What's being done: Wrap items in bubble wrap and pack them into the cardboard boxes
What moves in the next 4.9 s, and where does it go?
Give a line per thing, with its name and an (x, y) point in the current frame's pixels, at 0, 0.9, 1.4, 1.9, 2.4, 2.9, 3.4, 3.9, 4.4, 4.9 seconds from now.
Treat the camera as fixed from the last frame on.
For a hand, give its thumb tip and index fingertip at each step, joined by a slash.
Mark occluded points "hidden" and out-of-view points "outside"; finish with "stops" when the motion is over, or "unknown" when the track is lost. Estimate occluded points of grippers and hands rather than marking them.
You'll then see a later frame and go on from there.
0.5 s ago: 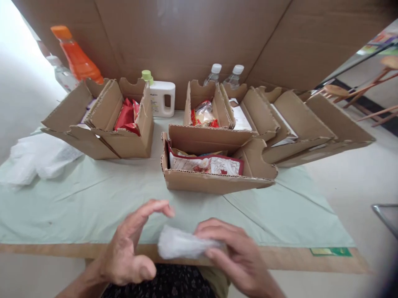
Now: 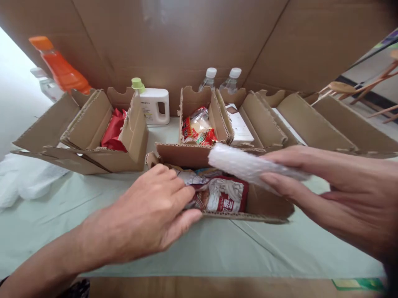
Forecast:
bubble-wrapped item: (254, 168) (199, 175) (195, 170) (120, 184) (127, 186) (131, 172) (149, 127) stops
cardboard box with maroon and white packets: (221, 186) (210, 183) (212, 194) (104, 247) (108, 235) (112, 200) (144, 144) (123, 143) stops
cardboard box with red snack packets: (113, 134) (113, 134) (113, 134) (113, 134) (113, 134) (113, 134) (113, 134) (104, 136) (129, 219) (173, 185)
left hand: (201, 210)/(197, 202) (196, 191)/(189, 192) (168, 206)/(152, 168) (114, 252)/(105, 213) (129, 259)/(96, 223) (156, 245)/(123, 221) (175, 188)/(158, 161) (121, 233)/(113, 213) (96, 243)/(62, 222) (137, 217)/(119, 193)
right hand: (268, 171)/(255, 164) (198, 152)/(205, 156) (250, 207)/(250, 187) (183, 246)/(189, 202) (169, 201)/(182, 164) (166, 183)/(168, 163) (178, 180)/(175, 175) (116, 160)/(112, 142) (184, 245)/(176, 230) (197, 218)/(199, 196)

